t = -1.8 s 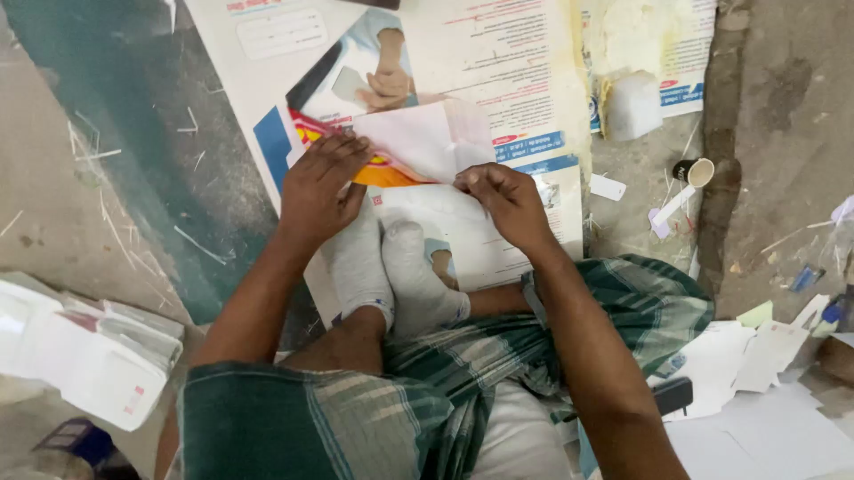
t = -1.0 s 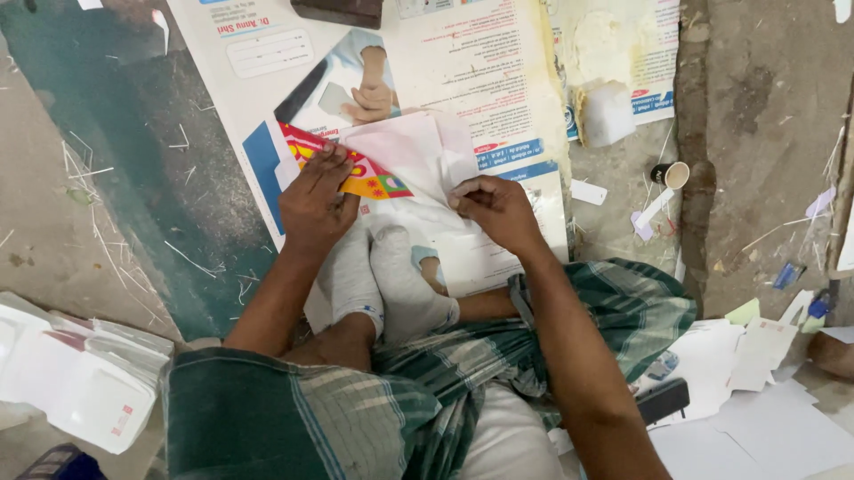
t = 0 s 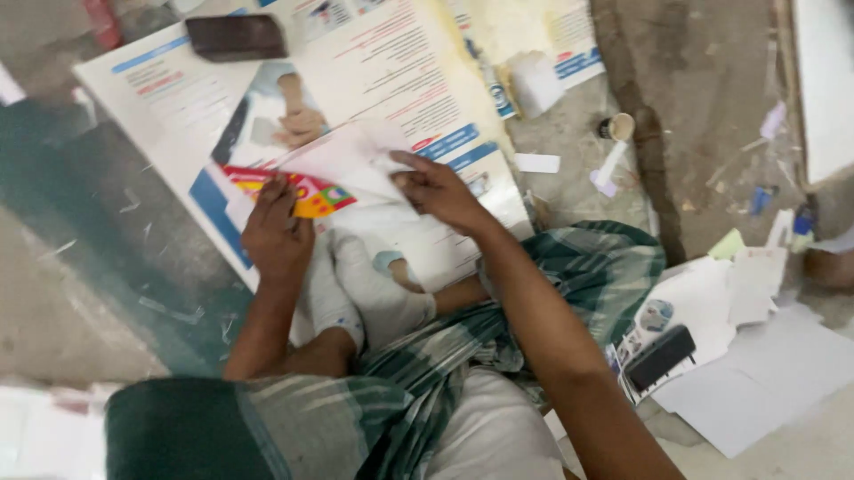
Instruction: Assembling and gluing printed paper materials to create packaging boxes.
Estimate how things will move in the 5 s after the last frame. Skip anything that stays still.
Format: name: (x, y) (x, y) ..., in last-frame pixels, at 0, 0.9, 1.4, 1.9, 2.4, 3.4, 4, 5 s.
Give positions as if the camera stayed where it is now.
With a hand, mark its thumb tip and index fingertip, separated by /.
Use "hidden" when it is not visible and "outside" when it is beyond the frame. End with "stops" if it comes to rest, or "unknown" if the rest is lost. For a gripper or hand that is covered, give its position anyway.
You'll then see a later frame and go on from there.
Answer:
left hand: (294, 207)/(292, 189) (284, 216)/(279, 201) (294, 219)/(285, 193) (291, 215)/(282, 201) (279, 224)/(274, 200) (278, 212)/(275, 200) (298, 204)/(283, 191) (299, 207)/(280, 194)
right hand: (398, 189)/(390, 166) (392, 213)/(382, 211) (400, 196)/(389, 184) (401, 195)/(390, 176) (389, 204)/(387, 191) (396, 196)/(395, 182) (399, 202)/(393, 187) (390, 205)/(385, 191)

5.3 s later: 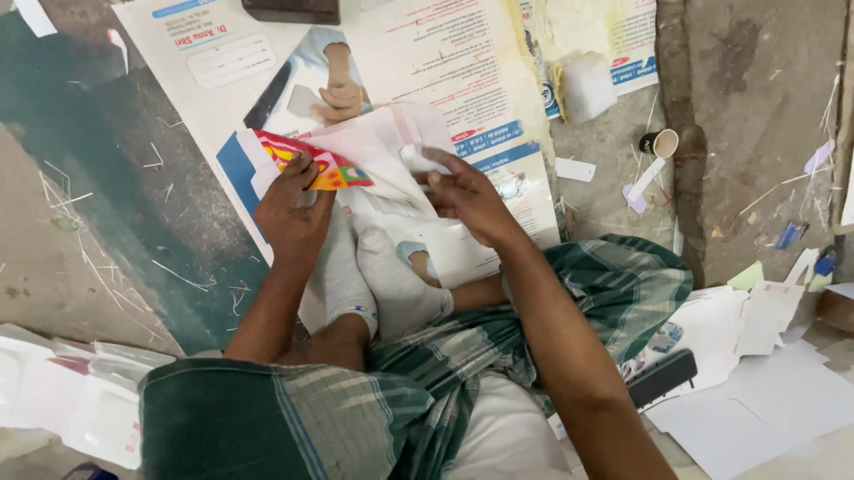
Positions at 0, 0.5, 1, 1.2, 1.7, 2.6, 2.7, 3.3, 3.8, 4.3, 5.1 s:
right hand: (426, 188)/(419, 167) (418, 195)/(417, 186) (418, 191)/(413, 167) (405, 188)/(406, 167) (420, 184)/(413, 167) (403, 181)/(403, 140) (411, 190)/(409, 171) (415, 168)/(409, 150) (403, 191)/(408, 175) (410, 168)/(401, 149) (413, 197)/(410, 190)

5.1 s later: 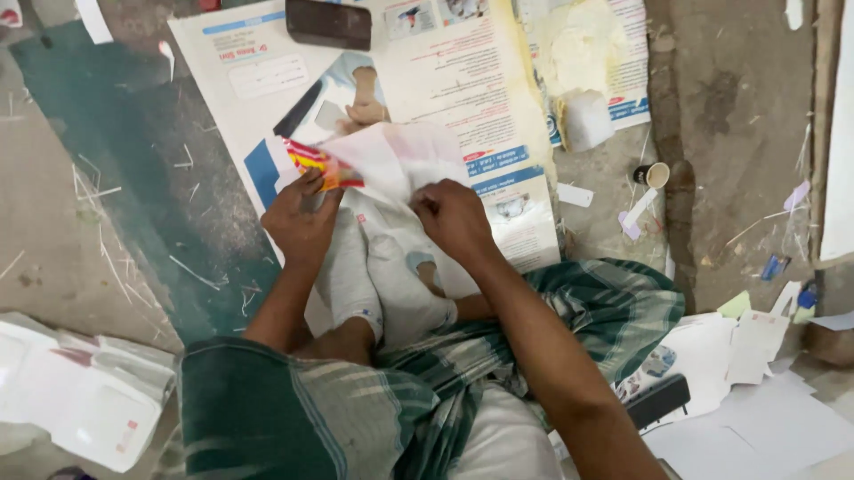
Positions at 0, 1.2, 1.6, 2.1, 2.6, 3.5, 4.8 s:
left hand: (338, 190)/(316, 177) (333, 186)/(314, 179) (331, 190)/(310, 184) (332, 182)/(309, 175) (346, 186)/(312, 147) (333, 188)/(309, 176) (326, 190)/(306, 184)
right hand: (419, 205)/(416, 199) (418, 189)/(409, 172) (406, 211)/(405, 200) (400, 187)/(395, 161) (410, 185)/(397, 181) (414, 185)/(408, 175) (410, 189)/(402, 168)

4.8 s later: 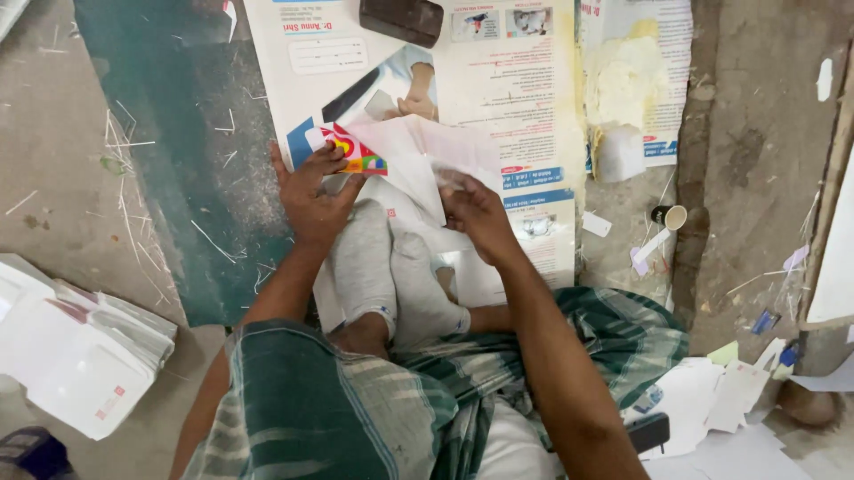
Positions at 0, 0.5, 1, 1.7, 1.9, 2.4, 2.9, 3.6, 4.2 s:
left hand: (363, 177)/(344, 168) (363, 180)/(342, 176) (361, 178)/(339, 172) (362, 180)/(340, 175) (362, 179)/(337, 175) (360, 180)/(335, 176) (359, 178)/(333, 169) (357, 174)/(331, 175) (359, 174)/(329, 177)
right hand: (448, 189)/(441, 168) (428, 208)/(434, 197) (436, 190)/(432, 166) (431, 206)/(429, 191) (427, 194)/(425, 171) (427, 210)/(430, 197) (430, 185)/(426, 165) (434, 190)/(429, 171) (433, 198)/(428, 177)

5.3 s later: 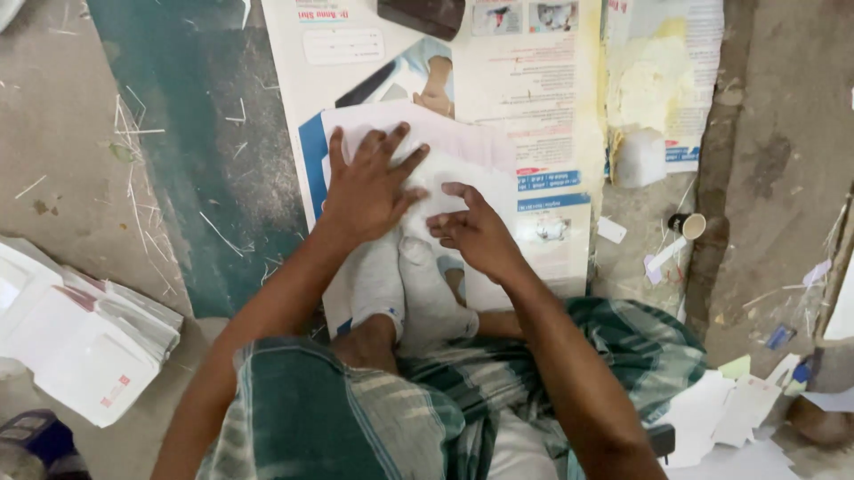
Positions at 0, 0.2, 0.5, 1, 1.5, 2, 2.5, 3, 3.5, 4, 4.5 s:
stack of printed paper box blanks: (416, 173) (413, 175) (408, 180) (424, 177) (418, 177) (386, 146) (326, 132) (401, 159) (366, 199) (381, 221) (387, 224)
left hand: (424, 196)/(423, 149) (433, 217)/(421, 143) (429, 217)/(418, 147) (398, 130)/(394, 116) (387, 153)/(389, 89) (343, 157)/(339, 133) (296, 135)/(295, 109) (347, 155)/(376, 111) (352, 199)/(297, 158) (353, 246)/(315, 206) (376, 227)/(345, 173)
right hand: (448, 214)/(446, 183) (514, 195)/(552, 111) (466, 219)/(485, 151) (505, 226)/(523, 222) (464, 221)/(475, 201) (444, 189)/(450, 156) (391, 122)/(399, 112) (501, 137)/(493, 133) (428, 160)/(378, 135) (475, 167)/(420, 139) (472, 188)/(416, 164)

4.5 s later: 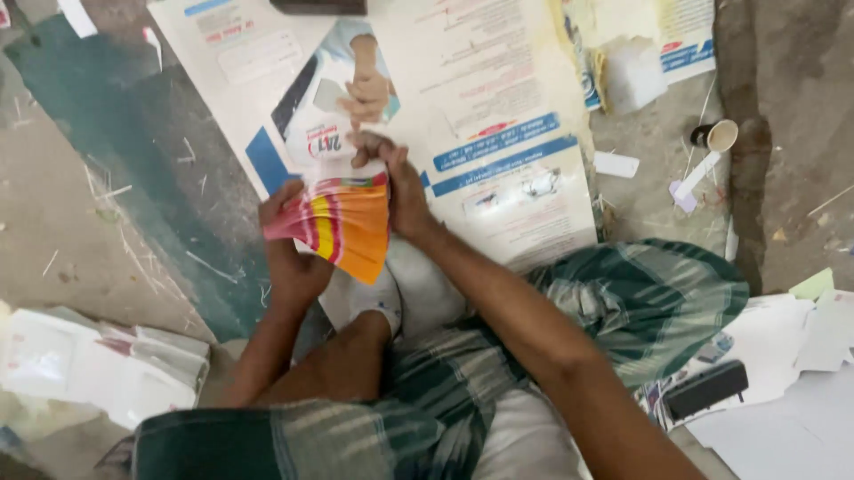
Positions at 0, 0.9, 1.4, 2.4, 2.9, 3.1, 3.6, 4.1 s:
stack of printed paper box blanks: (334, 220) (327, 137) (325, 154) (353, 161) (336, 188) (311, 208) (325, 206) (334, 220)
left hand: (331, 224)/(276, 179) (332, 169)/(304, 134) (282, 163)/(274, 144) (303, 175)/(307, 134) (321, 220)/(255, 160) (301, 226)/(242, 196) (338, 227)/(268, 193) (336, 216)/(269, 178)
right hand: (403, 160)/(348, 149) (346, 146)/(359, 50) (363, 172)/(385, 93) (464, 78)/(454, 76) (409, 96)/(362, 97) (375, 112)/(324, 126) (397, 133)/(340, 140) (415, 144)/(369, 157)

